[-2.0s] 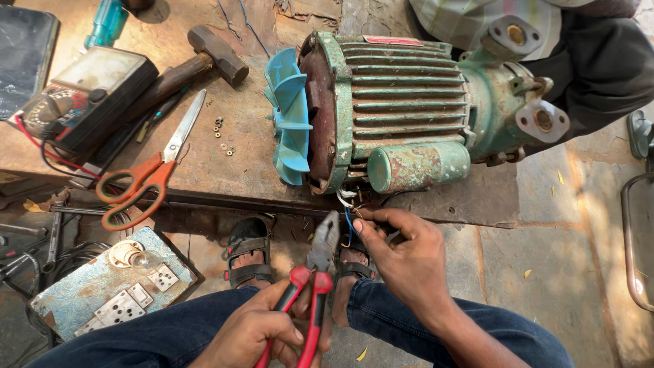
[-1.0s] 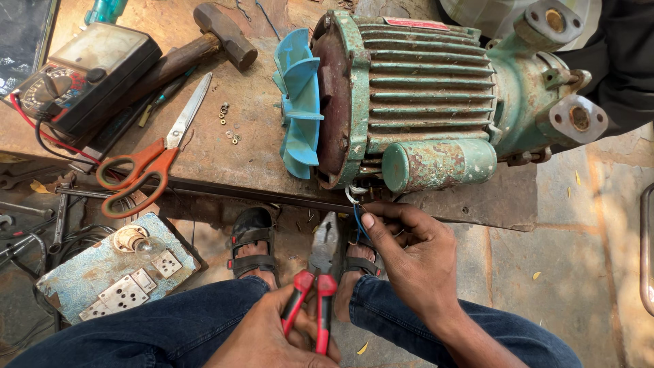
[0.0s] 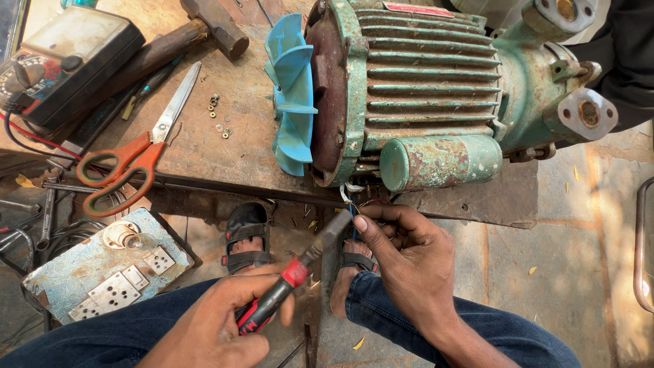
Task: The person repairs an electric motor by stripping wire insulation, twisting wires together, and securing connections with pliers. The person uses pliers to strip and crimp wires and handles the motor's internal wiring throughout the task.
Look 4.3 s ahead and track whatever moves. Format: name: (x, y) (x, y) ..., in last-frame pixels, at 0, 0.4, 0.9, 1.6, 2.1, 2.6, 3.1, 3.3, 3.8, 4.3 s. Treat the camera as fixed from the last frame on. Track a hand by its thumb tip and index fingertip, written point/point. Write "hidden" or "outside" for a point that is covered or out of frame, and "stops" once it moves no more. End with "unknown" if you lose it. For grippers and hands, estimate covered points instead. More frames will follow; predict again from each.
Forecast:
red-handled pliers: (293, 273) (302, 255) (313, 244) (313, 240) (306, 240) (313, 251) (301, 284) (220, 224) (176, 102) (172, 111)
blue motor wires: (354, 214) (355, 229) (357, 221) (371, 221) (375, 221) (364, 228) (352, 236) stops
left hand: (254, 346)/(280, 319) (268, 311)/(297, 280) (271, 297)/(294, 289) (270, 300)/(315, 253) (279, 290)/(291, 273) (286, 287)/(295, 285) (251, 325)/(275, 301) (194, 275)/(204, 260) (193, 136)/(169, 119) (329, 213)/(338, 194)
right hand: (361, 227)/(363, 216) (363, 221)/(365, 209) (355, 227)/(373, 207) (364, 226)/(384, 214) (372, 231)/(383, 216) (357, 236)/(365, 237) (444, 236)/(449, 233) (463, 197)/(473, 193) (392, 230)/(410, 222) (353, 210)/(355, 196)

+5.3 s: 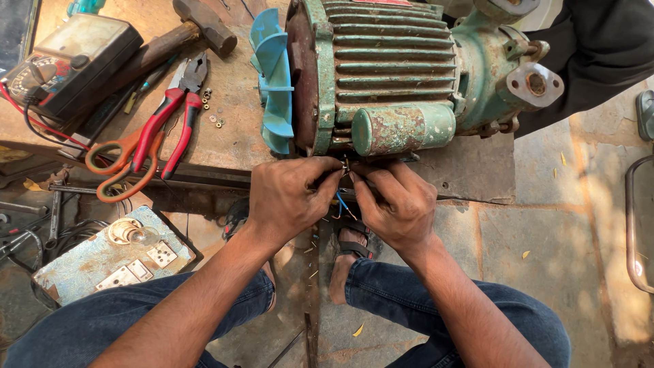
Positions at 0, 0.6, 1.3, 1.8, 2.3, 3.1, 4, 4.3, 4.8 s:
left hand: (339, 172)/(336, 165) (342, 171)/(338, 163) (341, 170)/(335, 160) (343, 171)/(338, 162) (345, 171)/(338, 163) (343, 164)/(334, 162) (340, 161)/(330, 163) (343, 163)/(331, 164) (338, 159)/(330, 160)
right hand: (357, 175)/(359, 166) (356, 176)/(359, 168) (353, 176)/(359, 170) (354, 175)/(357, 166) (351, 175)/(360, 170) (353, 172)/(363, 170) (353, 180)/(342, 181) (342, 183)/(348, 164) (354, 189)/(356, 164)

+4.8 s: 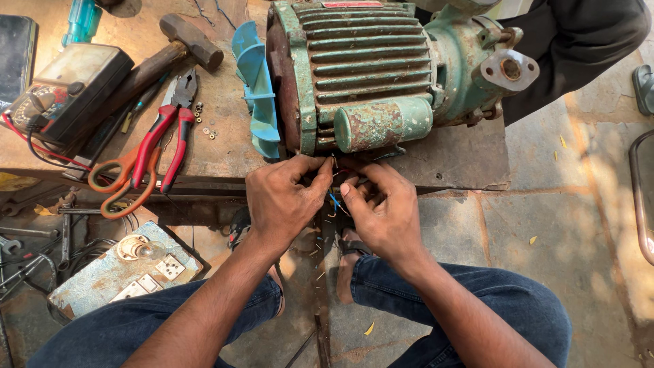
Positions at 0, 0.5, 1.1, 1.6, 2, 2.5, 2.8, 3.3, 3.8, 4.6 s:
red motor wire: hidden hidden (346, 173) (342, 180) (350, 174) (352, 172) (354, 172) (355, 163) (348, 163) (346, 165)
black capacitor wire: (391, 153) (391, 153) (391, 153) (391, 153) (391, 153) (391, 153) (393, 157) (407, 164) (404, 176) (403, 161)
left hand: (328, 162)/(321, 164) (330, 162)/(320, 167) (327, 176)/(328, 162) (319, 181)/(317, 170) (330, 206)/(338, 190) (339, 183)/(334, 170) (340, 179)/(338, 170) (339, 177)/(337, 170) (336, 172)/(332, 169) (335, 167)/(330, 159)
right hand: (346, 189)/(347, 166) (344, 195)/(342, 165) (354, 180)/(360, 175) (351, 184)/(352, 176) (372, 184)/(380, 173) (367, 179)/(367, 171) (376, 177)/(385, 164) (389, 167)/(398, 158) (384, 180)/(415, 153) (354, 172)/(364, 163)

